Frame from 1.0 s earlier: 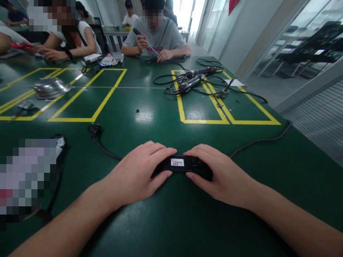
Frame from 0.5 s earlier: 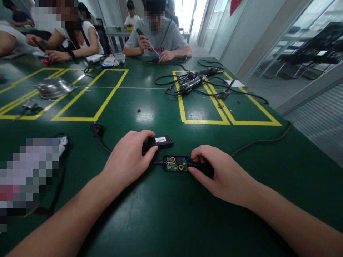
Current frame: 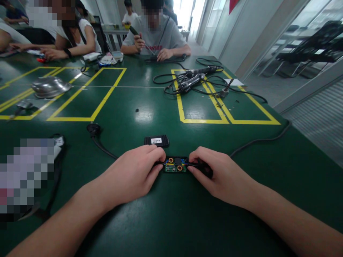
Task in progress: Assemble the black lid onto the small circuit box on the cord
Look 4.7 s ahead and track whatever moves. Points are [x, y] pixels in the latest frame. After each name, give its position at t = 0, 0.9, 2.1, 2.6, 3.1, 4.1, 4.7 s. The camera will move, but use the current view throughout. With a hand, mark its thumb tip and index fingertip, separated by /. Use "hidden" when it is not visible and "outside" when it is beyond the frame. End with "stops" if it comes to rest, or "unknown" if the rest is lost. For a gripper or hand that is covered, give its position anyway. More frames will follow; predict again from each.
black lid with white label: [156, 141] [156, 141] [176, 164] [176, 165] [176, 165] [177, 165] [174, 159]
small circuit box on black cord: [175, 165] [175, 165] [177, 171] [177, 172] [177, 172] [177, 172] [177, 168]
left hand: [160, 165]/[161, 169] [161, 160]/[162, 166] [173, 172]/[181, 161] [172, 173]/[180, 160] [173, 173]/[181, 161] [174, 173]/[181, 162] [171, 166]/[180, 152]
right hand: [191, 166]/[190, 167] [194, 164]/[193, 167] [187, 172]/[182, 162] [186, 173]/[182, 163] [186, 173]/[183, 164] [185, 173]/[183, 163] [188, 169]/[187, 158]

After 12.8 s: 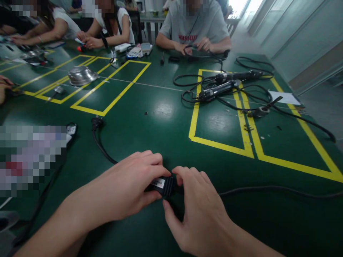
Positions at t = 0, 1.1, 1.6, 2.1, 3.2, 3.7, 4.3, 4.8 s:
black lid with white label: [159, 183] [152, 152] stops
small circuit box on black cord: [160, 191] [160, 181] [160, 181] [160, 180] [163, 181] [161, 179] [163, 181] [160, 178]
left hand: [159, 192]/[167, 187] [144, 177]/[143, 179] [143, 175]/[141, 178] [151, 160]/[153, 159] [156, 171]/[155, 178] [159, 162]/[156, 166] [166, 162]/[161, 169] [164, 154]/[161, 160]
right hand: [172, 194]/[171, 178] [176, 183]/[176, 191] [179, 185]/[177, 194] [179, 183]/[177, 192] [175, 187]/[171, 186] [174, 187]/[170, 183] [174, 187]/[171, 185] [175, 187]/[170, 180]

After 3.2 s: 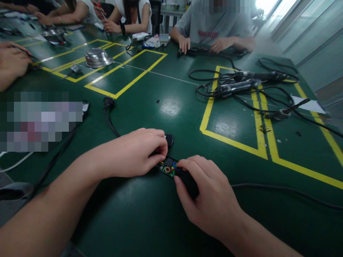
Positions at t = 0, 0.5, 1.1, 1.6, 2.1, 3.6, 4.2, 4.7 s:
left hand: [161, 157]/[160, 163] [167, 148]/[162, 152] [172, 150]/[166, 156] [172, 142]/[168, 148] [167, 128]/[164, 134] [152, 118]/[151, 123] [152, 119]/[151, 123] [154, 123]/[150, 124]

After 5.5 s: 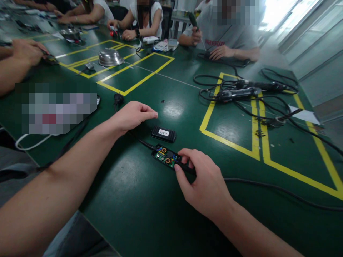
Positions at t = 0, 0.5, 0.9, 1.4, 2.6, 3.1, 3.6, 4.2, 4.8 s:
black lid with white label: [164, 133] [164, 133] [164, 133] [165, 136] [168, 153] [168, 153] [171, 136] stops
left hand: [159, 116]/[156, 120] [152, 111]/[152, 112] [155, 106]/[148, 111] [168, 142]/[174, 136] [165, 159]/[179, 156] [166, 160]/[178, 154] [167, 139]/[167, 133] [159, 149]/[154, 149] [157, 146]/[155, 149]
right hand: [179, 164]/[176, 160] [179, 164]/[176, 160] [179, 165]/[176, 160] [176, 166]/[179, 148] [175, 162]/[177, 156] [175, 163]/[177, 155] [180, 161]/[179, 164] [184, 159]/[181, 164] [186, 160]/[183, 167]

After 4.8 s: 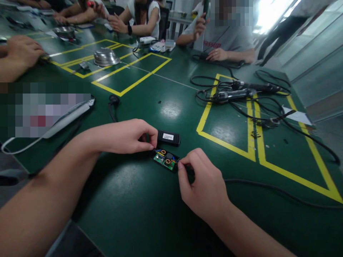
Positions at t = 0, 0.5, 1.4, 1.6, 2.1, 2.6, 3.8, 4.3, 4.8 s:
black lid with white label: [168, 138] [168, 138] [168, 138] [168, 138] [167, 147] [165, 155] [164, 145] [164, 142] [166, 141]
left hand: [153, 148]/[151, 152] [152, 149]/[152, 149] [166, 137]/[168, 131] [167, 141]/[172, 135] [165, 149]/[173, 142] [162, 161]/[169, 156] [164, 152]/[168, 147] [159, 144]/[170, 137] [149, 153]/[146, 153]
right hand: [182, 162]/[179, 170] [183, 163]/[180, 170] [182, 161]/[177, 168] [182, 161]/[177, 167] [175, 166]/[182, 142] [173, 164]/[173, 156] [174, 165]/[179, 145] [178, 163]/[174, 166] [179, 163]/[175, 169]

